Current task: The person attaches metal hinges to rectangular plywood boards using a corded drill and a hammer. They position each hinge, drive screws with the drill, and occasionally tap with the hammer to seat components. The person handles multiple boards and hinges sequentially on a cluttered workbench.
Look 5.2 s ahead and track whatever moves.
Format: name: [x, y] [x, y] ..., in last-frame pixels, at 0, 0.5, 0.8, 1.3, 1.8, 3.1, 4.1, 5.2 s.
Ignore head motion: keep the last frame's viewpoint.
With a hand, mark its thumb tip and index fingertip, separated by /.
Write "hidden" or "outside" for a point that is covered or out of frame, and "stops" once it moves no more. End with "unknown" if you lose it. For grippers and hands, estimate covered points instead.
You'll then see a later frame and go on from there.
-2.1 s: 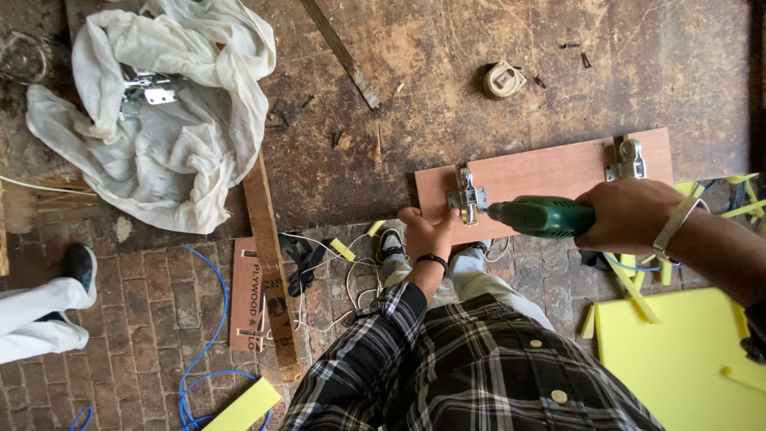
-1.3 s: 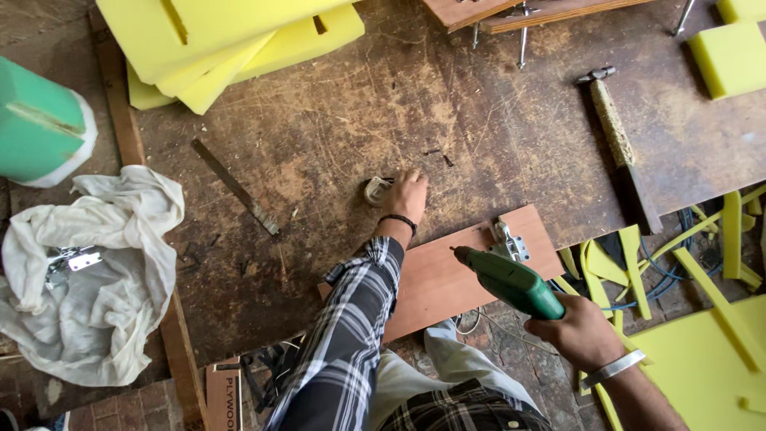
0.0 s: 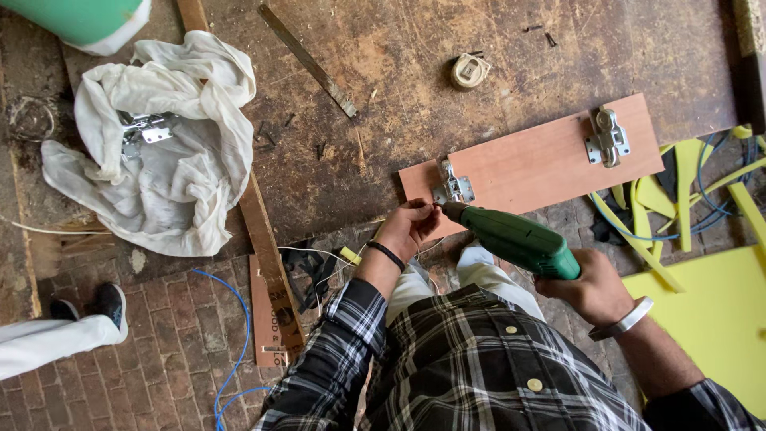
green corded drill: [518, 241] [521, 253] [532, 253] [521, 242] [519, 237] [490, 213] [578, 192] [598, 183]
left hand: [426, 205]/[425, 205] [426, 209]/[426, 207] [437, 212]/[444, 212] [447, 214]/[456, 213] [448, 214]/[457, 215] [427, 216]/[429, 218] [465, 148]/[463, 136] [469, 118]/[475, 118]
right hand: [545, 289]/[546, 282] [545, 304]/[544, 296] [556, 299]/[561, 294] [538, 283]/[548, 270] [542, 275]/[553, 264] [527, 235]/[527, 219] [591, 237]/[593, 233] [622, 228]/[620, 226]

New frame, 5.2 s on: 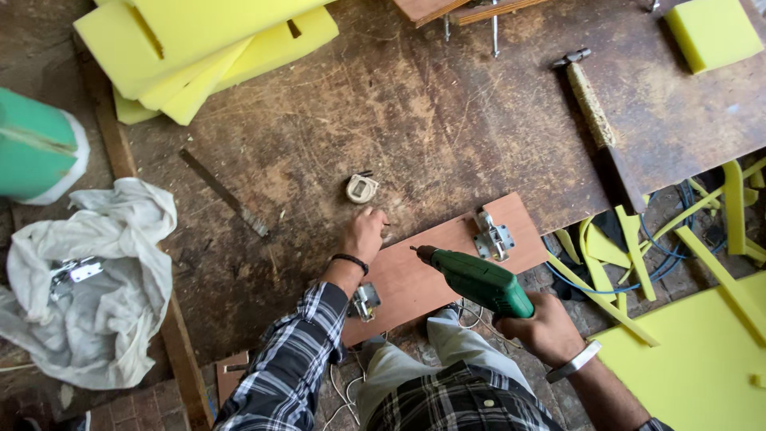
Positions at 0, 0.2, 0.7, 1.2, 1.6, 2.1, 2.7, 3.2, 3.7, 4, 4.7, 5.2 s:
green corded drill: [481, 281] [445, 295] [409, 314] [404, 321] [409, 319] [422, 317] [438, 319] [461, 297] [471, 283] [460, 283] [439, 289] [438, 288]
plywood board with two metal hinges: [437, 268] [437, 268] [437, 268] [437, 268] [437, 268] [437, 268] [437, 268] [437, 268] [437, 268] [429, 254] [432, 262] [432, 262]
small black screw: hidden hidden [332, 281] [326, 287] [326, 291] [341, 292] [345, 303] [370, 295] [381, 294] [376, 297] [370, 314] [368, 316]
left hand: [374, 223]/[381, 222] [336, 233]/[340, 231] [340, 274]/[349, 272] [329, 279]/[339, 282] [327, 280]/[338, 284] [343, 284]/[353, 287] [342, 290]/[353, 292] [365, 286]/[380, 285] [354, 300]/[363, 297] [352, 301]/[352, 310] [367, 322]/[370, 330] [369, 322]/[371, 330]
right hand: [504, 327]/[508, 322] [469, 340]/[467, 334] [432, 364]/[428, 357] [424, 370]/[424, 363] [431, 369]/[433, 363] [448, 370]/[448, 359] [467, 364]/[462, 349] [497, 339]/[488, 328] [512, 319]/[515, 313] [497, 316]/[503, 307] [476, 312]/[483, 296] [476, 316]/[475, 301]

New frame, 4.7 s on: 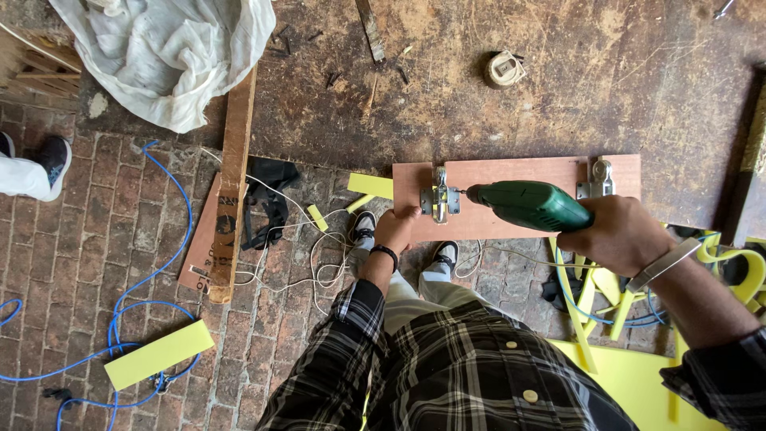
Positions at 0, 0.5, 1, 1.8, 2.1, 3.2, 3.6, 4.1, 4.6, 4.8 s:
green corded drill: [533, 206] [535, 203] [537, 205] [536, 203] [536, 202] [532, 201] [522, 194] [510, 190] [506, 191] [543, 188]
plywood board with two metal hinges: [517, 186] [516, 185] [516, 185] [516, 185] [516, 185] [514, 184] [513, 186] [509, 186] [510, 197] [501, 195]
left hand: [418, 207]/[411, 218] [419, 208]/[411, 218] [418, 209]/[410, 221] [419, 209]/[411, 221] [419, 209]/[411, 221] [419, 207]/[411, 220] [422, 209]/[407, 218] [425, 208]/[406, 218] [419, 206]/[408, 217] [391, 187]/[377, 185]
right hand: [562, 242]/[573, 233] [563, 244]/[566, 232] [571, 246]/[564, 236] [566, 242]/[579, 228] [565, 240]/[571, 223] [565, 233]/[568, 216] [554, 226]/[563, 215] [548, 210]/[548, 197] [541, 216]/[541, 203] [559, 230]/[566, 206]

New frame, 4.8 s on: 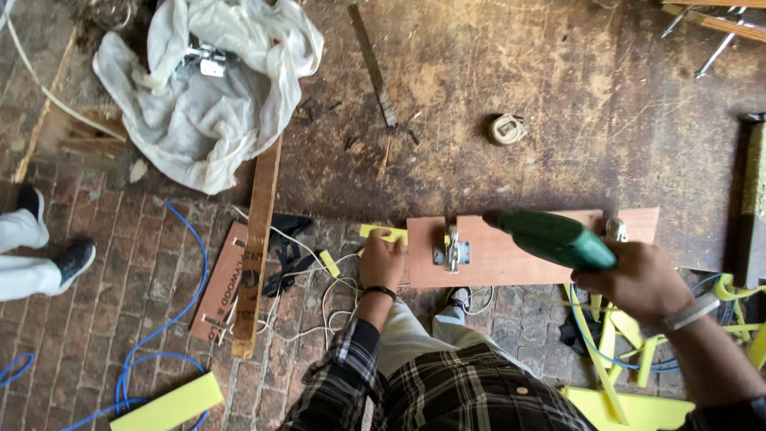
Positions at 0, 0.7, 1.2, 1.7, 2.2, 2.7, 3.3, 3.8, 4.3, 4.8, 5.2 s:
green corded drill: [553, 238] [556, 250] [550, 273] [548, 388] outside [510, 401] outside outside outside [604, 355] [577, 314]
plywood board with two metal hinges: [521, 254] [521, 254] [521, 254] [521, 254] [521, 254] [503, 298] [532, 339] outside [618, 233] [574, 250] [571, 245]
small black screw: [413, 136] [413, 136] [456, 207] [504, 286] [508, 353] [500, 317] [517, 339] [581, 386] [586, 320] [530, 214] [486, 223]
left hand: [406, 237]/[392, 235] [416, 186]/[407, 168] [418, 144]/[426, 144] [492, 269]/[495, 274] [496, 344]/[499, 348] [455, 283]/[457, 260] [459, 327]/[460, 322] [452, 387]/[449, 378] [456, 244]/[461, 236] [441, 255]/[448, 239] [440, 250]/[408, 220]
right hand: [573, 279]/[577, 254] [557, 287]/[561, 292] [540, 308]/[538, 300] outside/[526, 399] outside [493, 419]/[495, 397] outside/[503, 428] outside outside [580, 409]/[560, 361] [573, 370]/[559, 339]

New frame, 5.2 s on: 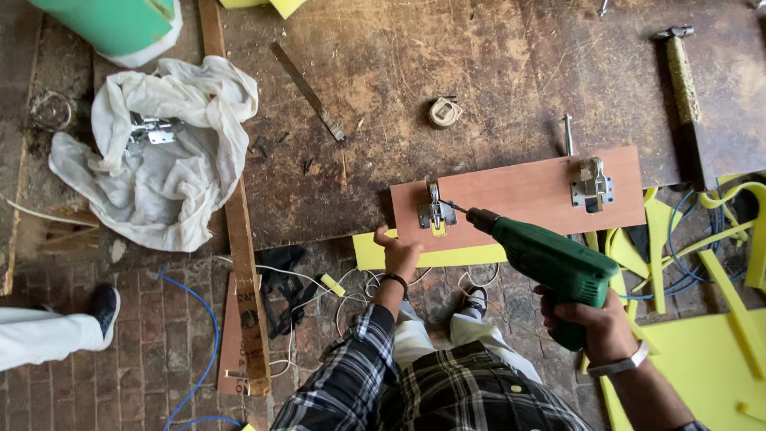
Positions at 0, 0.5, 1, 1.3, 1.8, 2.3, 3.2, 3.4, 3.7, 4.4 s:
green corded drill: [551, 260] [502, 260] [495, 257] [490, 257] [487, 259] [458, 241] [484, 221] [564, 221] [569, 184] [564, 132]
plywood board with two metal hinges: [517, 200] [528, 204] [529, 207] [530, 207] [530, 207] [525, 204] [558, 167] [502, 101] [458, 99] [456, 101]
left hand: [421, 241]/[384, 222] [419, 239]/[423, 252] [427, 246]/[427, 259] [427, 245]/[430, 257] [428, 244]/[428, 259] [429, 242]/[425, 257] [425, 221]/[441, 229] [411, 194]/[430, 195] [386, 184]/[409, 188] [393, 184]/[371, 174]
right hand: [560, 311]/[543, 287] [529, 300]/[545, 294] [524, 292]/[538, 283] [519, 290]/[529, 276] [513, 292]/[524, 276] [498, 256]/[507, 248] [514, 260]/[518, 236] [567, 271]/[572, 254] [566, 222]/[583, 218] [665, 124]/[675, 129]

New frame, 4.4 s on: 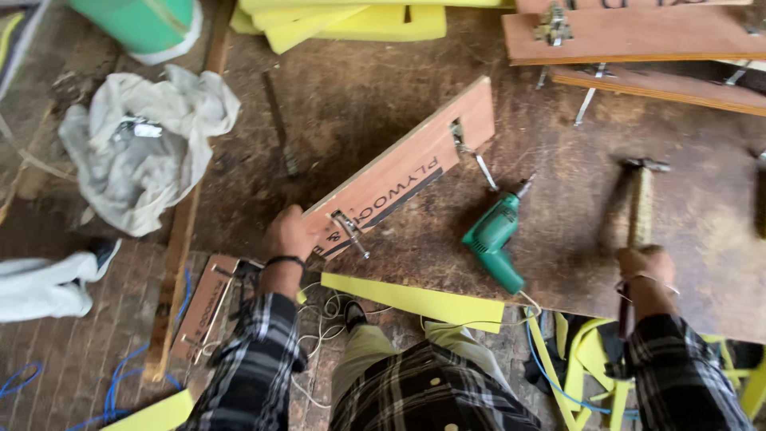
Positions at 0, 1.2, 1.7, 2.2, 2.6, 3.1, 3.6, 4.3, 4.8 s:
plywood board with two metal hinges: [401, 171] [406, 167] [406, 166] [410, 161] [403, 161] [400, 161] [409, 162] [402, 160] [420, 145]
wooden-handled hammer: [638, 233] [408, 254] [410, 264] [368, 274] [360, 274] [371, 284] [384, 278] [511, 263] [596, 237]
left hand: [317, 232]/[300, 218] [315, 222]/[306, 213] [316, 216]/[304, 209] [316, 214]/[313, 202] [317, 227]/[307, 204] [311, 219]/[306, 196] [316, 214]/[311, 198] [358, 189]/[345, 179] [383, 152]/[366, 153]
right hand: [614, 249]/[626, 256] [430, 272]/[442, 291] [425, 275]/[444, 303] [389, 289]/[403, 312] [382, 291]/[404, 318] [382, 305]/[394, 309] [401, 297]/[412, 322] [510, 291]/[529, 305] [585, 246]/[601, 248]

